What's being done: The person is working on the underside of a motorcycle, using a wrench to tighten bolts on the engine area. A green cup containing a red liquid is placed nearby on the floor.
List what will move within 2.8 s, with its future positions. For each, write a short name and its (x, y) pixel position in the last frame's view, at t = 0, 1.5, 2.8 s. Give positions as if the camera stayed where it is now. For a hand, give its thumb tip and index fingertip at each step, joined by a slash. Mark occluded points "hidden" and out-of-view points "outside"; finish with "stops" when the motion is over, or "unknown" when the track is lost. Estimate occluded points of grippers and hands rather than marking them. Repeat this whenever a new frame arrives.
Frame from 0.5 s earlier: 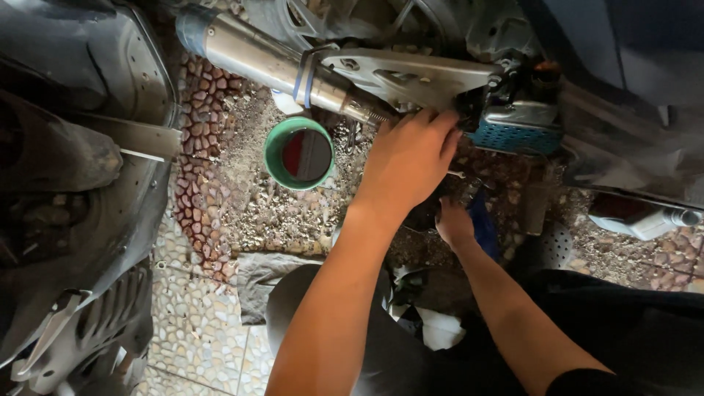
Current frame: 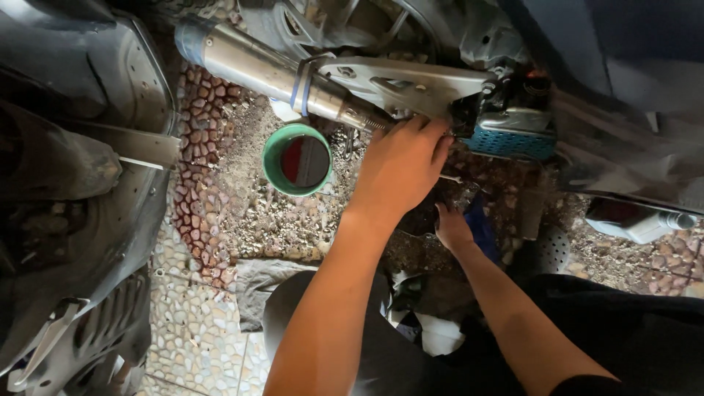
small brass-colored cylindrical metal part: hidden (589, 298) (585, 281)
left hand: (447, 140)/(443, 127) (581, 320)/(594, 279) (566, 295)/(569, 272)
right hand: (438, 220)/(440, 201) (587, 305)/(592, 274) (580, 295)/(588, 259)

